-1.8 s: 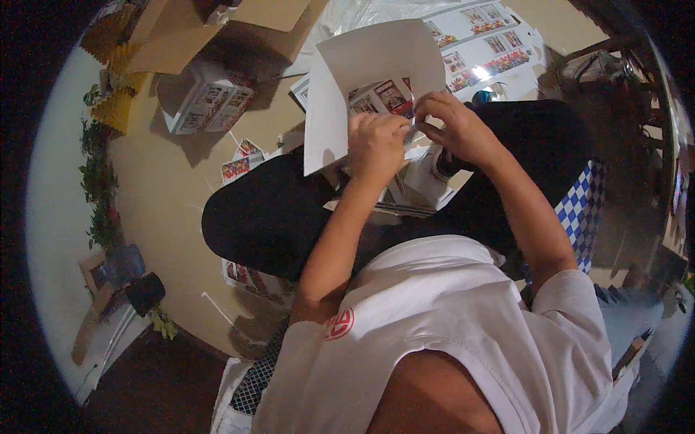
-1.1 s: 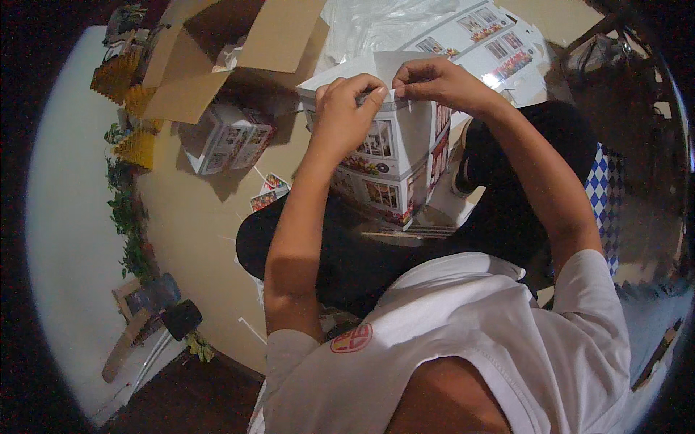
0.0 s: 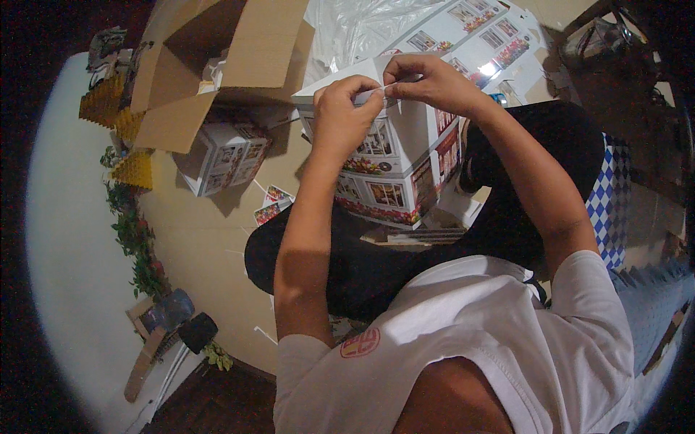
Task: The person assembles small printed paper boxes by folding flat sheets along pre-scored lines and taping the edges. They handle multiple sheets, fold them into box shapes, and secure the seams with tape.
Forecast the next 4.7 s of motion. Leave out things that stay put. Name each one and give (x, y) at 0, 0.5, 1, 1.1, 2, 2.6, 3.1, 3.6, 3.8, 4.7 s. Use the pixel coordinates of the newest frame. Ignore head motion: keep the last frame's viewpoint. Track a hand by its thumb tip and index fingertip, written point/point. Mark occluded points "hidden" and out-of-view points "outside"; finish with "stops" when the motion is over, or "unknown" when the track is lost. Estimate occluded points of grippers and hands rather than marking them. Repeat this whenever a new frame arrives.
printed paper house box: (389, 136) (383, 139) (383, 138) (383, 137) (391, 140) (390, 140) (385, 150) (389, 129) (391, 133) (369, 106)
left hand: (381, 95)/(375, 92) (381, 96)/(381, 96) (382, 99)/(382, 100) (382, 100)/(381, 100) (389, 104)/(384, 99) (388, 113)/(383, 101) (388, 109)/(380, 86) (327, 124)/(328, 113) (330, 121)/(328, 109) (331, 157)/(335, 146)
right hand: (390, 95)/(392, 90) (389, 100)/(391, 95) (392, 103)/(394, 99) (393, 103)/(395, 99) (390, 100)/(393, 100) (396, 99)/(396, 97) (404, 108)/(403, 101) (457, 66)/(446, 56) (459, 64)/(452, 54) (426, 143)/(428, 136)

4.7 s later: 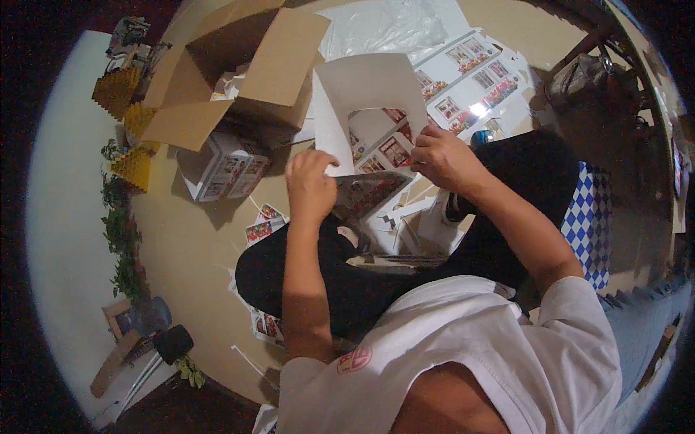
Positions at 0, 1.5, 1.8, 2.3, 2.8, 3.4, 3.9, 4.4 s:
printed paper house box: (371, 130) (377, 175) (376, 165) (374, 159) (376, 160) (374, 161) (381, 159) (387, 131)
left hand: (332, 173)/(337, 163) (368, 135)/(365, 129) (375, 123)/(372, 123) (372, 121)/(371, 122) (369, 120)/(370, 120) (369, 124)/(369, 126) (333, 116)/(336, 116) (339, 117)/(334, 114)
right hand: (418, 168)/(421, 161) (386, 122)/(389, 123) (385, 118)/(388, 119) (381, 124)/(384, 120) (383, 124)/(381, 117) (385, 137)/(381, 121) (410, 109)/(408, 95) (415, 97)/(414, 84)

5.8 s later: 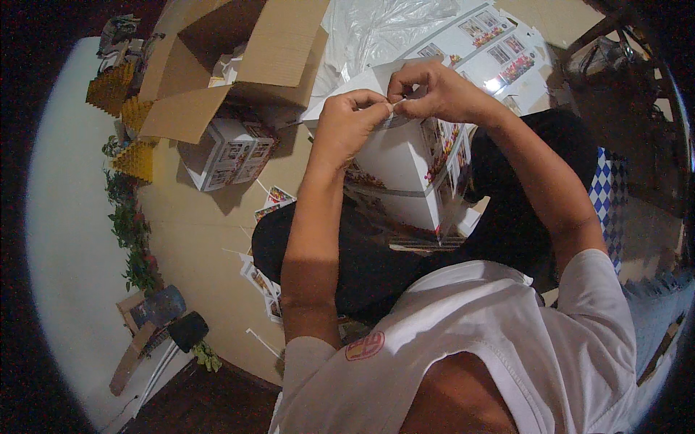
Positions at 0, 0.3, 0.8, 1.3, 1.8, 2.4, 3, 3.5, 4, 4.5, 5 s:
printed paper house box: (393, 150) (392, 152) (395, 153) (388, 108) (405, 102) (407, 112) stops
left hand: (389, 107)/(389, 109) (389, 111)/(391, 113) (386, 115)/(386, 117) (368, 101)/(362, 95) (413, 149)/(411, 147) (375, 150)/(372, 152) (379, 149)/(377, 151) (378, 150)/(378, 147) (367, 156)/(366, 150) stops
right hand: (401, 112)/(400, 104) (399, 116)/(399, 109) (408, 128)/(398, 110) (428, 87)/(425, 76) (449, 135)/(450, 128) (461, 136)/(459, 135) (417, 144)/(418, 136) (418, 145)/(418, 137) (425, 140)/(430, 136) (425, 143)/(426, 138) (402, 149)/(404, 139)

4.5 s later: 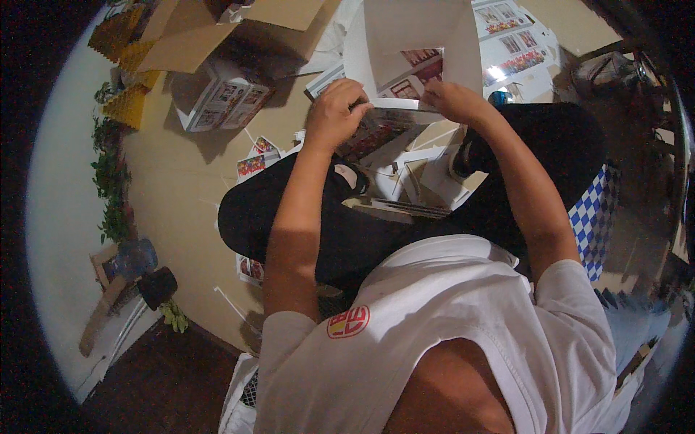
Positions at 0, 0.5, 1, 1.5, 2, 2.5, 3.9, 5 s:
printed paper house box: (410, 67) (412, 68) (414, 65) (414, 66) (414, 65) (417, 62) (401, 86) (399, 83)
left hand: (367, 106)/(361, 99) (363, 104)/(366, 97) (368, 103)/(370, 92) (370, 106)/(370, 94) (375, 108)/(374, 94) (396, 112)/(403, 101) (387, 132)/(381, 127) (404, 124)/(402, 122)
right hand: (426, 101)/(427, 98) (402, 101)/(406, 93) (383, 103)/(384, 95) (383, 104)/(386, 95) (415, 99)/(419, 99) (425, 99)/(424, 92) (430, 119)/(429, 113) (434, 113)/(433, 108)

